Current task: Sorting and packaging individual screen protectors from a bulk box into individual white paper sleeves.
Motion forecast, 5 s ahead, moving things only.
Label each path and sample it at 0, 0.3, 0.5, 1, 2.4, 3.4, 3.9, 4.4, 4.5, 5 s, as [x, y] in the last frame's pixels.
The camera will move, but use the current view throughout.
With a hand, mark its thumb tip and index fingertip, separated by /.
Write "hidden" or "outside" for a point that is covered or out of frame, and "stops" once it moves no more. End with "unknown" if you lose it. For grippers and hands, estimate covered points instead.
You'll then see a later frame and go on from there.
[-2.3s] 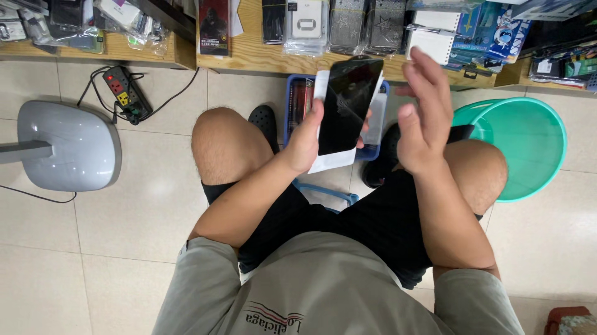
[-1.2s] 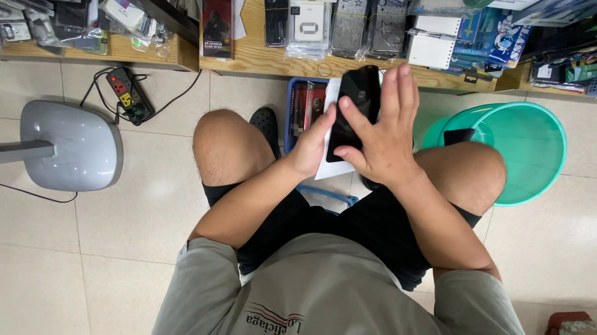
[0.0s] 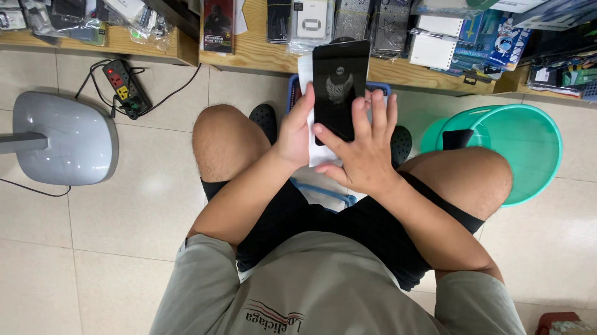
black screen protector with wing logo: [340, 91] [325, 81] [318, 77] [320, 83] [363, 122] [365, 126] [383, 128] [440, 128] [437, 129] [436, 135]
white paper sleeve: [314, 117] [308, 113] [306, 111] [304, 113] [335, 142] [343, 141] [376, 123] [359, 111] stops
left hand: [317, 86]/[361, 83] [302, 81]/[352, 81] [292, 78]/[344, 75] [292, 81]/[345, 80] [336, 109]/[375, 121] [341, 116]/[373, 111] [381, 137]/[391, 102] [354, 111]/[370, 85] [354, 111]/[372, 88] [358, 113]/[372, 91]
right hand: [315, 172]/[312, 130] [312, 178]/[304, 142] [321, 170]/[315, 132] [331, 167]/[339, 122] [386, 145]/[406, 89] [386, 143]/[412, 80] [391, 117]/[396, 74] [504, 90]/[471, 49] [503, 95]/[470, 52] [495, 97]/[461, 73]

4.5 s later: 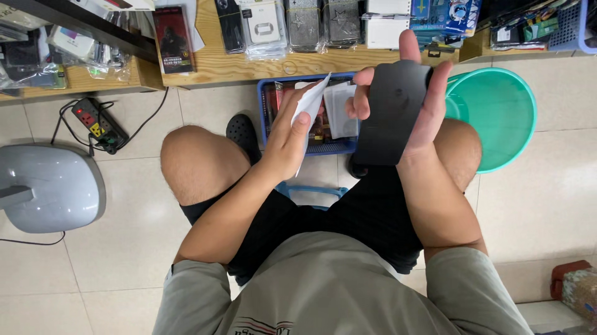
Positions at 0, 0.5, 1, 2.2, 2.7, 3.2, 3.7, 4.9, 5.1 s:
black screen protector with wing logo: [392, 114] [389, 121] [376, 111] [376, 105] [361, 111] [339, 110] [347, 132] [393, 97] [392, 97]
white paper sleeve: [309, 112] [312, 113] [314, 112] [318, 128] [323, 122] [325, 150] [325, 172] [333, 162] [334, 161]
left hand: [300, 113]/[318, 85] [305, 114]/[320, 89] [309, 115]/[324, 93] [301, 109]/[317, 95] [315, 111]/[327, 96] [321, 118]/[351, 117] [311, 132]/[364, 154] [337, 132]/[341, 136] [336, 133]/[340, 137]
right hand: [445, 69]/[405, 33] [438, 72]/[398, 56] [417, 58]/[374, 42] [420, 53]/[376, 43] [376, 66]/[369, 58] [370, 79]/[369, 42] [414, 135]/[376, 47] [449, 62]/[400, 27] [446, 65]/[396, 31]

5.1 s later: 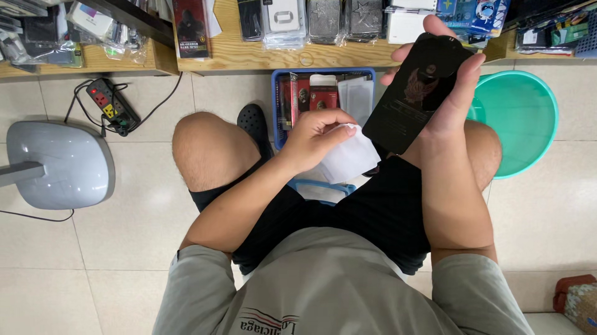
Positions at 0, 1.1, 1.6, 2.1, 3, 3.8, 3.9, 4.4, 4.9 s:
black screen protector with wing logo: [416, 93] [400, 94] [380, 99] [377, 107] [376, 108] [358, 76] [359, 74] [348, 82] [349, 102]
white paper sleeve: [349, 156] [350, 159] [349, 149] [355, 150] [350, 149] [348, 121] [351, 121] [335, 130] [336, 143]
left hand: [354, 128]/[357, 132] [356, 133]/[354, 140] [349, 120]/[349, 124] [354, 137]/[354, 124] [354, 132]/[354, 122] [343, 118]/[340, 106] [344, 120]/[338, 112] [336, 103]/[317, 117] [342, 115]/[345, 109]
right hand: [478, 62]/[426, 24] [459, 59]/[414, 26] [423, 74]/[389, 36] [419, 79]/[377, 46] [435, 55]/[387, 54] [370, 89]/[386, 40] [373, 85]/[387, 38] [364, 90]/[382, 39] [383, 78]/[373, 56]

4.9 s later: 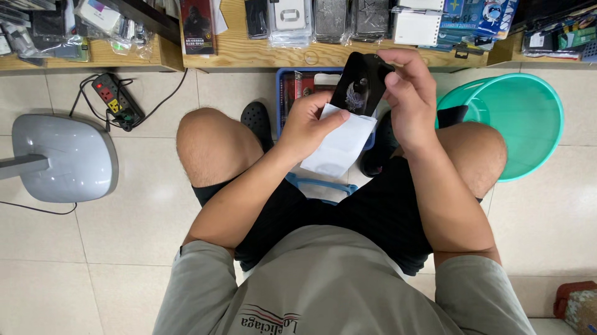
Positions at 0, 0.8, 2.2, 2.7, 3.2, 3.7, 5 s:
white paper sleeve: hidden hidden hidden [311, 92] [313, 119] [318, 112] [319, 113]
left hand: [347, 114]/[350, 107] [345, 109]/[344, 105] [336, 93]/[325, 80] [288, 64]/[289, 64] [296, 69]/[293, 66] [305, 76]/[307, 73] [324, 90]/[327, 86]
right hand: [390, 77]/[380, 55] [406, 65]/[397, 55] [351, 92]/[353, 95] [352, 75]/[350, 70] [331, 122]/[332, 116] [325, 122]/[341, 105] [310, 131]/[322, 111]

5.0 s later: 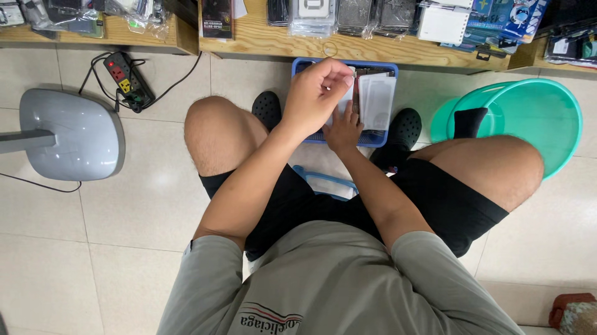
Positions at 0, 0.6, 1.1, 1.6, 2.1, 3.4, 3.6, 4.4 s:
white paper sleeve: [343, 102] [362, 71] stops
white paper sleeve: [377, 101] [377, 99] [380, 102] [261, 179] hidden hidden hidden hidden
black screen protector with wing logo: hidden hidden hidden hidden hidden [338, 21] [341, 24] [404, 79]
left hand: [350, 79]/[352, 76] [348, 81]/[351, 77] [346, 79]/[347, 74] [334, 55]/[322, 22] [295, 49]/[373, 31] [320, 66]/[369, 76] [319, 67]/[369, 80] [392, 111]/[402, 115]
right hand: [322, 125]/[336, 105] [367, 114]/[392, 108] [378, 104]/[382, 106] [341, 104]/[339, 102] [334, 129]/[339, 136] [335, 132]/[340, 136] [341, 129]/[345, 132] [406, 72]/[406, 73]

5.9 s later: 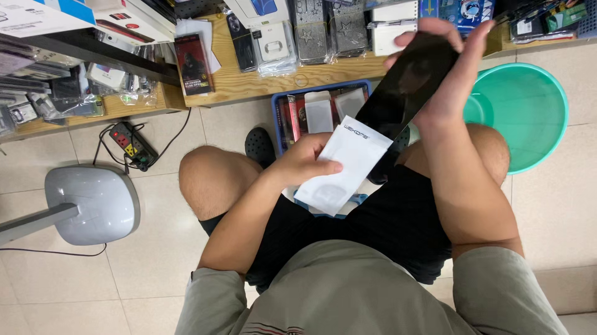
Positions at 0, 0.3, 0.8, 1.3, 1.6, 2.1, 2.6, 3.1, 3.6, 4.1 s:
white paper sleeve: [343, 166] [337, 138] [325, 149] [325, 157] [325, 137] [313, 132] [290, 125] [310, 128] [310, 127] [277, 112]
black screen protector with wing logo: [407, 88] [406, 99] [354, 134] [343, 139] [332, 129] [319, 128] [292, 122] [308, 133] [310, 130] [279, 114]
left hand: [342, 169]/[350, 149] [335, 138]/[336, 119] [317, 116]/[342, 122] [325, 116]/[366, 132] [299, 121]/[353, 124] [295, 125]/[337, 118] [268, 117]/[308, 102] [271, 115]/[328, 126] [282, 110]/[325, 109] [244, 104]/[306, 97]
right hand: [482, 27]/[411, 31] [489, 42]/[426, 40] [409, 74]/[350, 87] [391, 84]/[334, 92] [373, 114]/[349, 61] [338, 146]/[323, 93] [310, 190]/[286, 156] [335, 168]/[332, 115] [304, 179]/[289, 133] [297, 206]/[276, 176]

